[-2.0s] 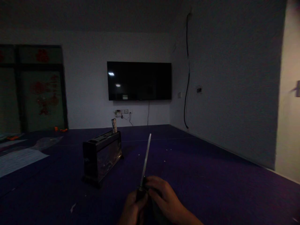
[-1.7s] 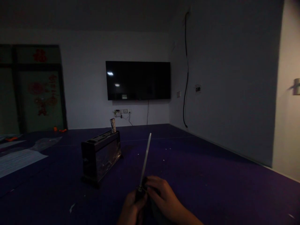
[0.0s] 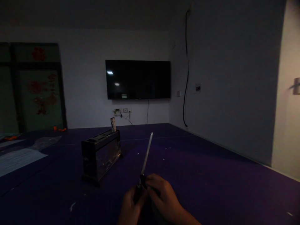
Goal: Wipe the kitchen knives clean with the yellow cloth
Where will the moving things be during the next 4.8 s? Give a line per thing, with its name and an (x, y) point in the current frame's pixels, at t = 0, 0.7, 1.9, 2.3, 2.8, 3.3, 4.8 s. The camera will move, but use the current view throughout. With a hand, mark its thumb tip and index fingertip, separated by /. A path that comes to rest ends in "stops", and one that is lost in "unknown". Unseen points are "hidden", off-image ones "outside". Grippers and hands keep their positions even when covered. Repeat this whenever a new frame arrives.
left hand: (147, 191)/(147, 188) (146, 191)/(143, 192) (146, 190)/(142, 191) (145, 191)/(139, 193) (145, 190)/(140, 192) (145, 190)/(141, 193) (145, 190)/(143, 191)

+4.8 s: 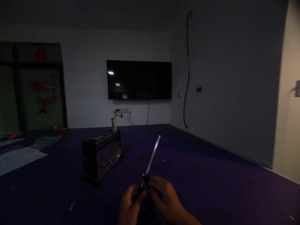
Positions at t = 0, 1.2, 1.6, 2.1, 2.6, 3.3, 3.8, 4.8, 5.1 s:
honing steel with black handle: (149, 167) (131, 153) (79, 115) (80, 127) (90, 122) (103, 115) (104, 118) (105, 125) (104, 125)
yellow and gray cloth: (152, 211) (161, 214) (167, 220) (170, 224) (170, 222) (168, 215) (165, 209) (166, 216) (162, 216)
left hand: (146, 191)/(143, 192) (132, 170)/(130, 172) (81, 133)/(77, 133) (50, 127)/(61, 125) unknown
right hand: (152, 190)/(145, 191) (155, 191)/(151, 194) (156, 190)/(151, 192) (156, 190)/(151, 191) (156, 188)/(152, 190) (155, 188)/(152, 192) stops

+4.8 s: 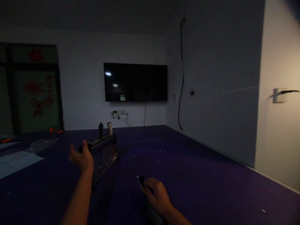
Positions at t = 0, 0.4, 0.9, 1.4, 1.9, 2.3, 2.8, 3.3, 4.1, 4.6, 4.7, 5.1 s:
honing steel with black handle: (101, 129) (100, 130) (101, 130) (105, 126) (122, 117) (134, 119) (144, 120) (175, 120) (176, 128) (175, 129) stops
yellow and gray cloth: (152, 212) (148, 212) (148, 213) (148, 207) stops
black knife holder: (101, 157) (99, 158) (99, 158) (103, 155) (117, 152) (131, 156) (143, 156) (172, 150) (174, 157) stops
cleaver with patterned handle: (110, 129) (109, 129) (110, 128) (114, 127) (135, 120) (151, 122) (158, 124) (183, 125) (182, 133) (180, 134) stops
left hand: (85, 141)/(72, 143) (96, 144)/(77, 144) (96, 144)/(80, 144) (98, 141)/(84, 139) (107, 135)/(101, 128) (116, 137)/(115, 130) (125, 137)/(119, 129) (109, 132)/(114, 135) (115, 133)/(121, 137) (118, 144)/(120, 137) (118, 147)/(118, 137) (117, 141)/(114, 135)
right hand: (147, 189)/(143, 192) (146, 190)/(143, 192) (145, 191)/(140, 190) (146, 184)/(142, 173) (146, 139)/(150, 129) (160, 138)/(157, 126) (165, 136)/(167, 125) (184, 137)/(201, 132) (185, 142)/(203, 140) (182, 143)/(202, 139) (184, 143)/(200, 138) (204, 137)/(211, 132)

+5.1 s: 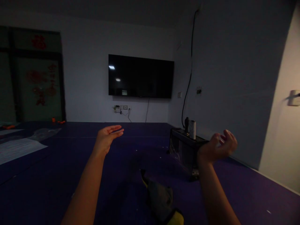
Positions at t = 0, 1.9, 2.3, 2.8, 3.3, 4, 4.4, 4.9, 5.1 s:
left hand: (124, 134)/(120, 127) (125, 135)/(124, 131) (159, 184)/(162, 173) (170, 205)/(175, 186) (161, 183)/(159, 168) (143, 152)/(140, 155) (133, 132)/(116, 149) (125, 125)/(118, 143) (122, 123)/(118, 139)
right hand: (217, 135)/(224, 130) (208, 142)/(214, 145) (165, 127)/(151, 135) (152, 135)/(128, 154) (158, 129)/(136, 141) (160, 126)/(145, 135) (160, 127)/(165, 144) (164, 126)/(165, 139) (176, 124)/(173, 133)

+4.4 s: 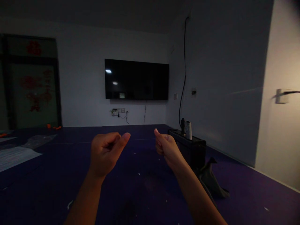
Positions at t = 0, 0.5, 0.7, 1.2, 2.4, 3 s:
honing steel with black handle: (182, 126) (182, 126) (182, 126) (182, 126) (182, 125) (176, 120)
black knife holder: (189, 152) (189, 152) (189, 152) (189, 152) (183, 153) (178, 146)
cleaver with patterned handle: (188, 130) (188, 130) (188, 130) (188, 130) (188, 130) (184, 126)
left hand: (129, 135)/(112, 154) (120, 129)/(114, 147) (117, 127)/(113, 144) (105, 123)/(103, 134) (103, 123)/(102, 135) (105, 122)/(105, 135)
right hand: (155, 129)/(161, 146) (159, 128)/(161, 141) (171, 126)/(169, 134) (196, 132)/(211, 132) (187, 139)/(209, 140) (185, 136)/(202, 132)

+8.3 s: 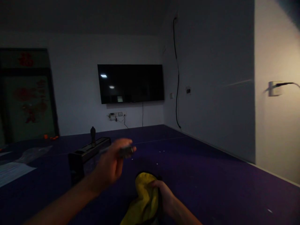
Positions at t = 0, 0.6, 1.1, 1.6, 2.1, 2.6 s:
yellow and gray cloth: (143, 200) (131, 215) (148, 202) (149, 199) (145, 204) (146, 204)
cleaver with patterned handle: (117, 151) (139, 183) (135, 183) (122, 180) (126, 181) (134, 184)
right hand: (150, 186)/(143, 190) (144, 183)/(144, 181) (141, 185)/(142, 184) (150, 166)/(152, 170) (146, 203)/(141, 190) (146, 202)/(142, 189)

